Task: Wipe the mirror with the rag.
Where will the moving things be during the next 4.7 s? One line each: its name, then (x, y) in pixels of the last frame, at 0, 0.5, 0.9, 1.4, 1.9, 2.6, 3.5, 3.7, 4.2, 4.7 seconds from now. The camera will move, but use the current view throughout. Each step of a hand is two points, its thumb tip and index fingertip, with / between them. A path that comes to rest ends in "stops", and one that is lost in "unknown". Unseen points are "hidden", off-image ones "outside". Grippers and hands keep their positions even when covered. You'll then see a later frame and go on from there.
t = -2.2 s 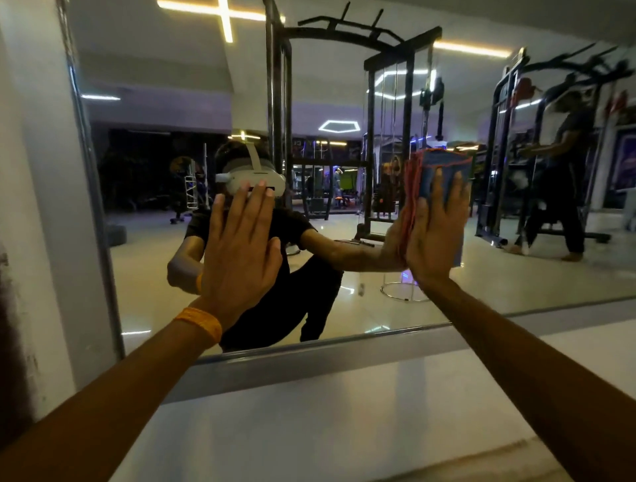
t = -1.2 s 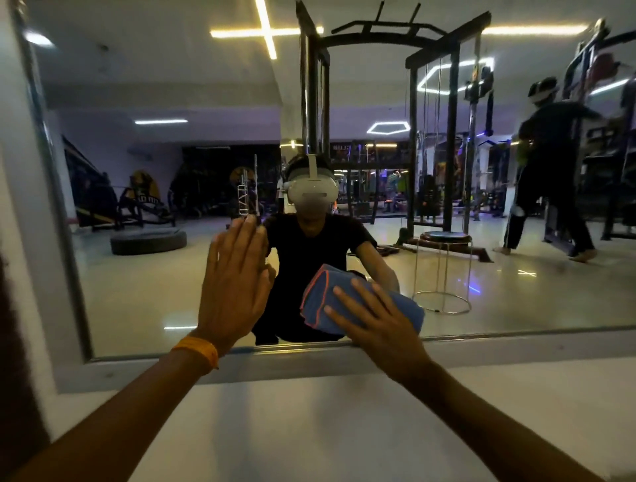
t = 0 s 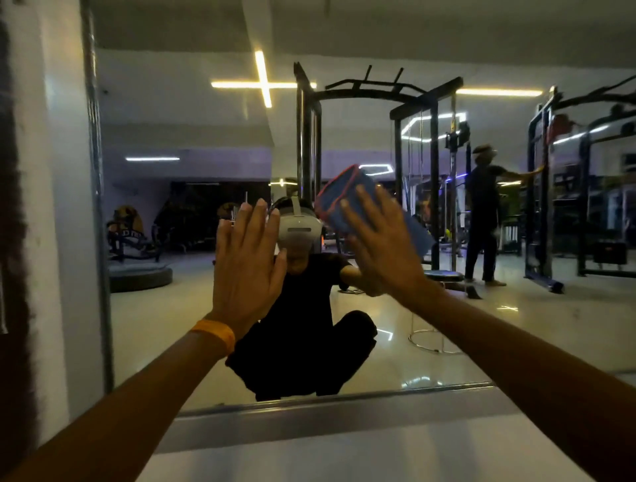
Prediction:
blue rag with red trim: (372, 219) (348, 253) (390, 264) (457, 265) (518, 227) (475, 255) (505, 263) (468, 322) (463, 361) (476, 340)
left hand: (282, 251)/(269, 210) (282, 240)/(266, 200) (300, 256)/(289, 214) (348, 275)/(337, 235) (382, 266)/(368, 228) (388, 265)/(377, 227) (376, 295)/(367, 257) (384, 306)/(370, 268) (386, 339)/(371, 300) (385, 343)/(369, 303)
right hand: (349, 232)/(349, 196) (333, 275)/(326, 239) (379, 290)/(369, 255) (446, 276)/(454, 242) (508, 228)/(517, 201) (462, 275)/(467, 239) (481, 270)/(502, 242) (449, 343)/(452, 309) (458, 384)/(447, 352) (464, 349)/(473, 312)

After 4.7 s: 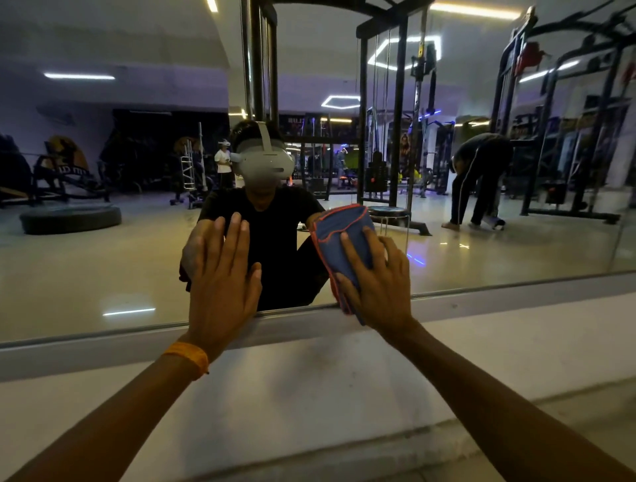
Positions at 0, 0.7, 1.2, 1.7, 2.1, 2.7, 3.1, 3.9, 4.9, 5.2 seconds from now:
blue rag with red trim: (353, 260) (344, 210) (344, 169) (390, 104) (385, 130) (424, 166) (411, 232) (391, 273) (426, 275) (382, 278)
left hand: (256, 265)/(238, 223) (265, 213)/(248, 165) (273, 158)/(256, 108) (294, 120)/(277, 66) (293, 126)/(276, 74) (283, 193)/(265, 150) (294, 240)/(279, 200) (293, 268)/(280, 229) (298, 299)/(290, 260) (301, 296)/(293, 256)
right hand: (341, 269)/(354, 232) (321, 220)/(327, 183) (329, 189)/(322, 150) (374, 120)/(368, 79) (372, 153)/(357, 117) (401, 179)/(403, 142) (397, 248)/(399, 216) (387, 294)/(377, 267) (421, 297)/(408, 273) (372, 301)/(356, 276)

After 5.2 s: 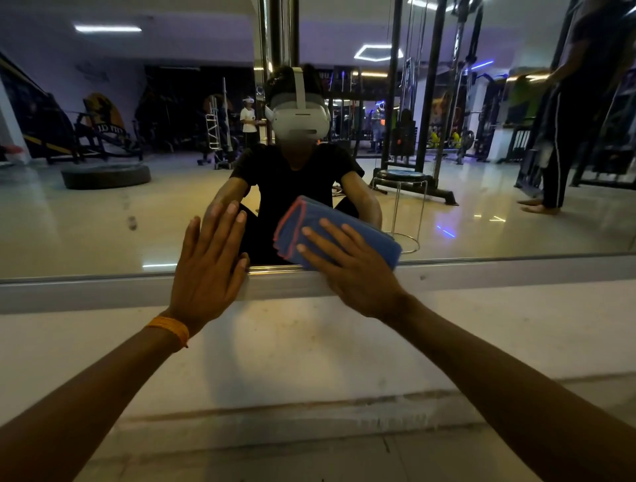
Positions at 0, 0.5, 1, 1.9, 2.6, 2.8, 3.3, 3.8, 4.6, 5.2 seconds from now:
blue rag with red trim: (336, 241) (309, 233) (285, 247) (310, 168) (300, 27) (247, 65) (240, 51) (291, 3) (413, 73) (422, 133)
left hand: (245, 255)/(236, 212) (225, 239)/(206, 195) (183, 249)/(166, 205) (179, 182)/(154, 131) (146, 104)/(118, 37) (137, 74)/outside (133, 50)/outside (175, 27)/outside (297, 60)/outside (326, 119)/(307, 63)
right hand: (324, 265)/(306, 238) (296, 260)/(276, 231) (274, 276)/(249, 250) (287, 189)/(281, 150) (282, 47)/outside (236, 106)/(207, 56) (226, 87)/(202, 39) (278, 39)/outside (392, 105)/(382, 58) (413, 151)/(401, 115)

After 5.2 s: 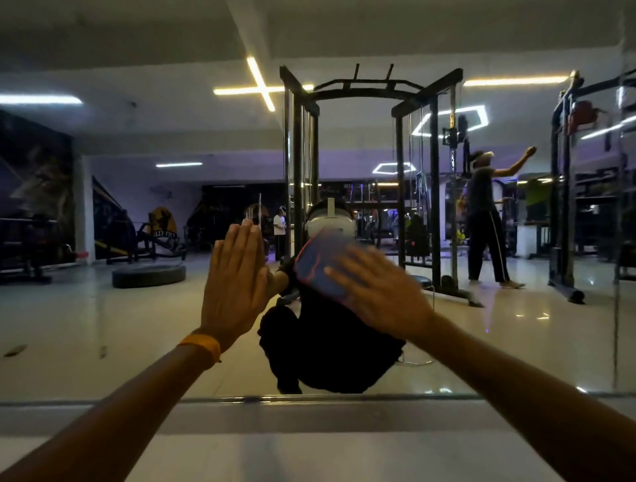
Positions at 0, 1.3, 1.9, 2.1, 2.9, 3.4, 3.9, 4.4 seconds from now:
blue rag with red trim: (350, 275) (409, 298) (413, 353) (366, 375) (379, 388) (379, 385) (368, 370) (332, 299)
left hand: (266, 267)/(250, 228) (263, 315)/(254, 276) (273, 348)/(259, 308) (274, 359)/(259, 318) (268, 382)/(261, 339) (269, 375)/(260, 334) (267, 352)/(259, 311) (257, 308)/(245, 269)
right hand: (343, 291)/(331, 261) (399, 309)/(404, 275) (391, 367)/(402, 330) (364, 407)/(351, 372) (362, 429)/(353, 385) (367, 423)/(356, 383) (358, 402)/(346, 364) (316, 321)/(316, 287)

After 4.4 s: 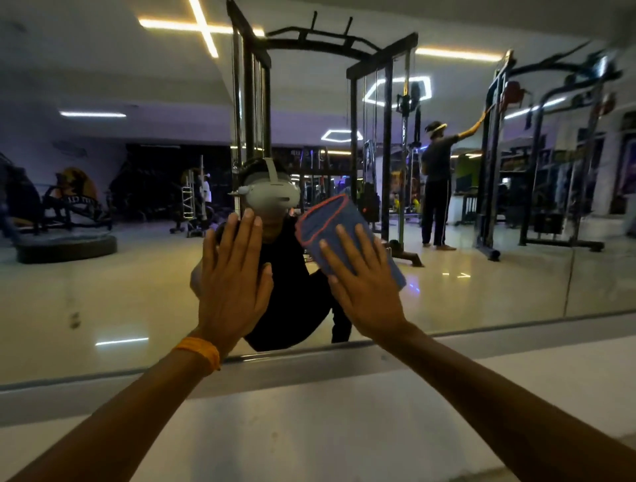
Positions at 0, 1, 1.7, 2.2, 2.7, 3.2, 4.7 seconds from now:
blue rag with red trim: (348, 248) (367, 191) (468, 128) (481, 213) (443, 299) (449, 310) (506, 221)
left hand: (266, 261)/(251, 219) (291, 204)/(276, 156) (328, 194)/(304, 148) (358, 249)/(337, 209) (362, 292)/(346, 252) (382, 305)/(371, 265) (391, 250)/(375, 210)
right hand: (331, 271)/(330, 237) (365, 219)/(350, 185) (456, 138)/(460, 105) (456, 230)/(473, 196) (429, 321)/(430, 290) (449, 337)/(438, 307) (476, 231)/(500, 204)

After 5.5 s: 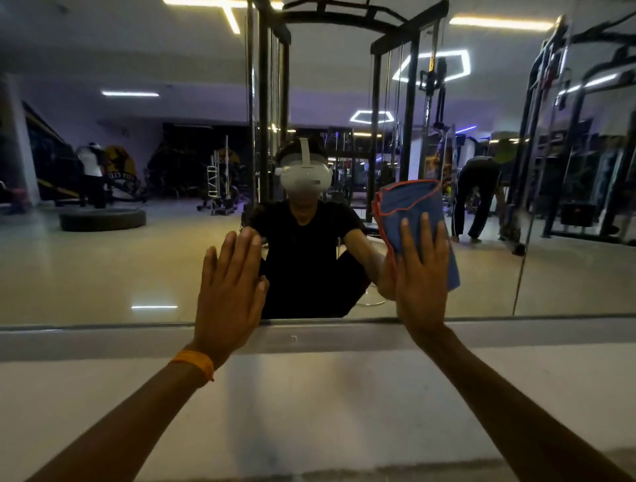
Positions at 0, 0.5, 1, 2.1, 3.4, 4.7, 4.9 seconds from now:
blue rag with red trim: (417, 237) (377, 284) (387, 302) (327, 300) (331, 165) (450, 147) (579, 69)
left hand: (262, 277)/(251, 238) (245, 288)/(241, 247) (233, 295)/(228, 256) (219, 300)/(210, 259) (214, 223)/(199, 177) (372, 161)/(363, 113) (383, 152)/(373, 102)
right hand: (395, 247)/(415, 218) (375, 308)/(365, 278) (392, 332)/(360, 304) (312, 342)/(300, 304) (319, 194)/(321, 151) (441, 178)/(430, 145) (565, 84)/(595, 36)

